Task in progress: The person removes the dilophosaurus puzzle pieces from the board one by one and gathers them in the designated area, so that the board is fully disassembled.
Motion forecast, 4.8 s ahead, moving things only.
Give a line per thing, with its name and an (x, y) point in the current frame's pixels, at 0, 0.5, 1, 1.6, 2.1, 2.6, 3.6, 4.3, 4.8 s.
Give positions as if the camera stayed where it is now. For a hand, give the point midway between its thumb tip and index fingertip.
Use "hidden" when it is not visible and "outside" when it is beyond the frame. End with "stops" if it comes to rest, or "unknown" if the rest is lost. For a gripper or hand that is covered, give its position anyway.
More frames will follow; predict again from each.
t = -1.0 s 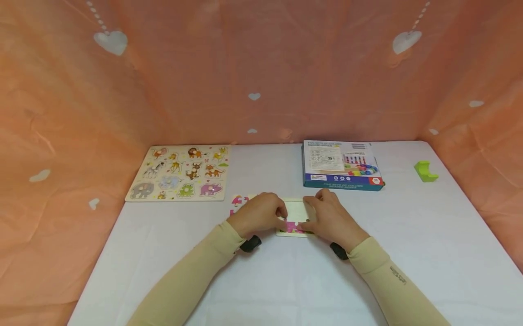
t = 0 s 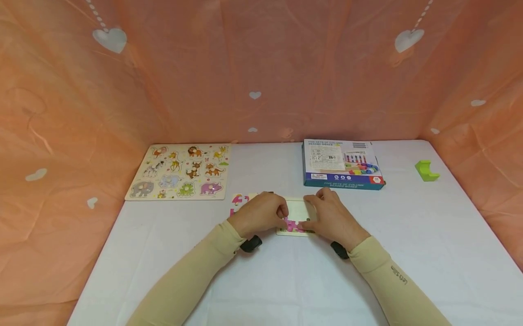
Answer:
pink and green corner puzzle piece: (284, 226) (285, 226) (286, 223) (234, 227) (231, 231) stops
left hand: (285, 223) (285, 220) (283, 216) (233, 219) (229, 223) (246, 217) (292, 228) stops

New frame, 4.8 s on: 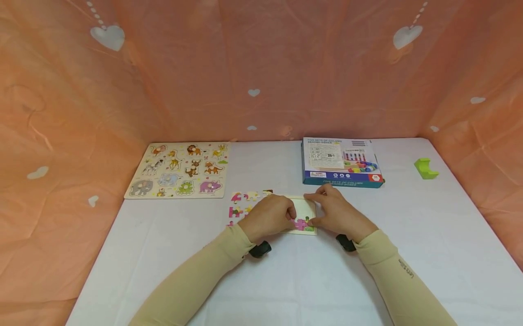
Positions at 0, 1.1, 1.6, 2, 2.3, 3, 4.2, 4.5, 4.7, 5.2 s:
pink edge puzzle piece: (299, 225) (295, 222) (252, 223) (247, 230) (247, 230) hidden hidden hidden hidden hidden
left hand: (291, 223) (288, 217) (246, 220) (241, 227) (241, 226) (289, 223) (305, 221) (305, 220) stops

